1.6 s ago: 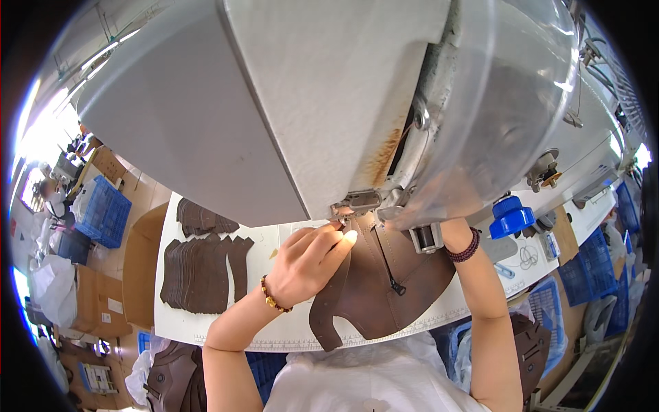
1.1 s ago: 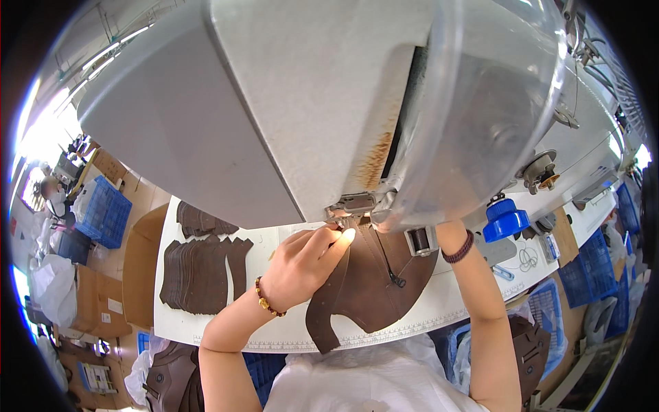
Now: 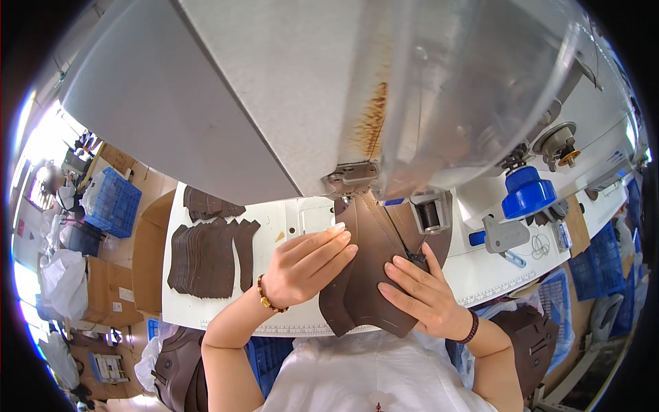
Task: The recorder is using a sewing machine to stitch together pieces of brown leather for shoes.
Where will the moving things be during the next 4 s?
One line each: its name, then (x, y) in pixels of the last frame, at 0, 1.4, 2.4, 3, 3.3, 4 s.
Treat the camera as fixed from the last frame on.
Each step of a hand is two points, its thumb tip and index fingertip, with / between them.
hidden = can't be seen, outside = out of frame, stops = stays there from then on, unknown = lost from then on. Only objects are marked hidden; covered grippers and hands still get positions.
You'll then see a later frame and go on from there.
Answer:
brown leather boot upper with zipper and round badge: (386, 263) (386, 237) (383, 232) (383, 222) (384, 216) (372, 221)
curved brown leather strip: (336, 278) (341, 251) (343, 245) (349, 238) (351, 233) (346, 225)
left hand: (339, 258)/(349, 247) (340, 239)/(350, 218) (335, 257)/(345, 243) (339, 250)/(349, 241) (338, 238)/(351, 227) (355, 255)/(368, 244)
right hand: (407, 301)/(383, 287) (407, 276)/(384, 248) unknown

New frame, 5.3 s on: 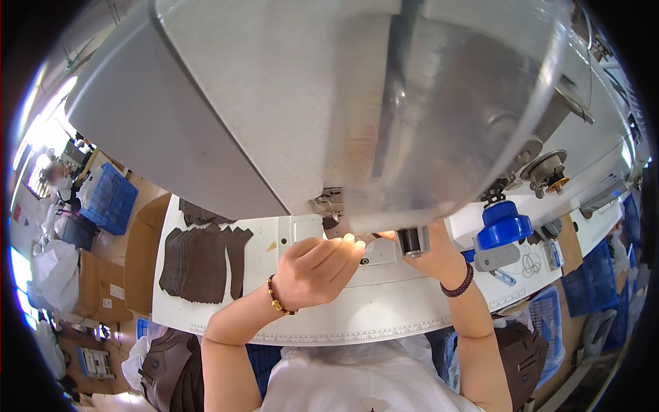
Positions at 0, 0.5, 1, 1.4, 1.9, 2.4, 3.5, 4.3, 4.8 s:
brown leather boot upper with zipper and round badge: (366, 227) (360, 220) (353, 223) (367, 229) (383, 236) (397, 242) (401, 276) (397, 272) (392, 276)
curved brown leather strip: (336, 228) (331, 221) (337, 223) (344, 228) (353, 234) (361, 239) hidden hidden hidden
curved brown leather strip: (237, 261) (237, 261) (237, 261) (237, 261) (237, 261) (237, 261) (237, 261) (243, 252) (342, 287)
left hand: (345, 252)/(358, 246) (339, 247)/(354, 239) (327, 243)/(341, 234) (322, 237)/(338, 228) (325, 228)/(327, 225) (350, 267)/(353, 271) (365, 317)/(365, 301) (243, 235)/(247, 222) (332, 256)/(341, 246)
right hand: (396, 237)/(378, 223) (397, 231)/(369, 222) (382, 244)/(371, 233) (375, 246)/(369, 240) (376, 239)/(373, 234) (417, 251)/(407, 239) (450, 269)/(481, 229) (409, 228)/(417, 201) (395, 236)/(399, 217)

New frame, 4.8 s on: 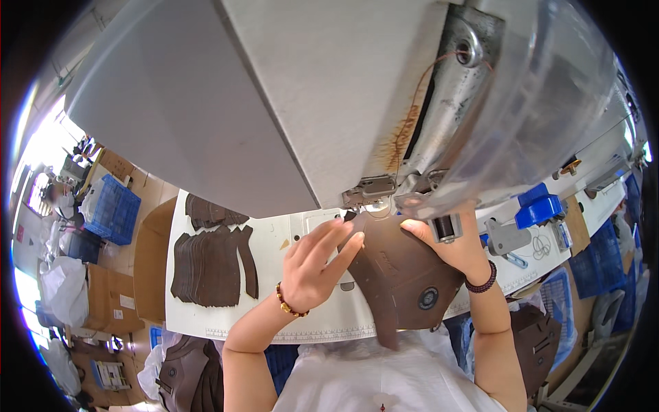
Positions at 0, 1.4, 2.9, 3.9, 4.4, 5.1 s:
brown leather boot upper with zipper and round badge: (410, 266) (423, 261) (421, 258) (438, 247) (433, 250) (398, 261)
curved brown leather strip: (369, 280) (349, 250) (373, 263) (379, 250) (367, 255) (348, 261)
left hand: (350, 250)/(359, 239) (351, 248)/(365, 223) (351, 240)/(360, 223) (365, 256)/(375, 243) (357, 248)/(367, 234) (342, 248)/(348, 226)
right hand: (411, 226)/(414, 207) (413, 217)/(407, 198) (432, 307)/(418, 241) (446, 285)/(422, 270) (416, 303)/(404, 278) (410, 274)/(422, 235)

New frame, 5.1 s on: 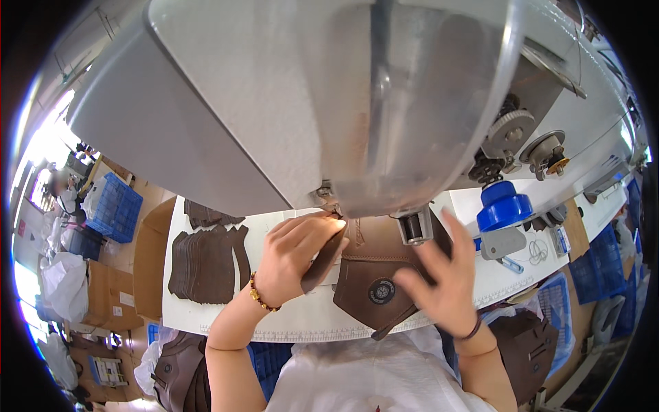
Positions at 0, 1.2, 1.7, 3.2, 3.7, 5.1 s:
brown leather boot upper with zipper and round badge: (386, 263) (389, 264) (397, 251) (398, 243) (394, 236) hidden
curved brown leather strip: (325, 260) (335, 222) hidden hidden (337, 220) hidden
left hand: (331, 248)/(336, 226) (333, 254)/(345, 243) (328, 246)/(340, 230) (333, 253)/(344, 243) (335, 258)/(343, 246) (333, 234)/(345, 218)
right hand: (399, 276)/(411, 237) (420, 230)/(417, 214) (421, 203)/(417, 186) (395, 272)/(374, 252) (397, 269)/(374, 248) (403, 244)/(379, 230)

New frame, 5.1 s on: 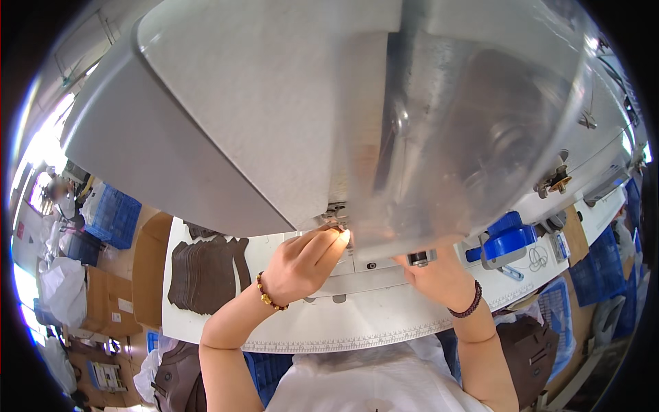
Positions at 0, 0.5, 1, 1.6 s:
brown leather boot upper with zipper and round badge: hidden hidden (420, 228) (433, 268)
left hand: (333, 248)/(346, 233) (321, 247)/(327, 244) (332, 242)/(333, 241) (384, 306)/(377, 324)
right hand: (403, 257)/(379, 244) (393, 251)/(385, 238) (404, 248)/(375, 231) (430, 336)/(461, 299)

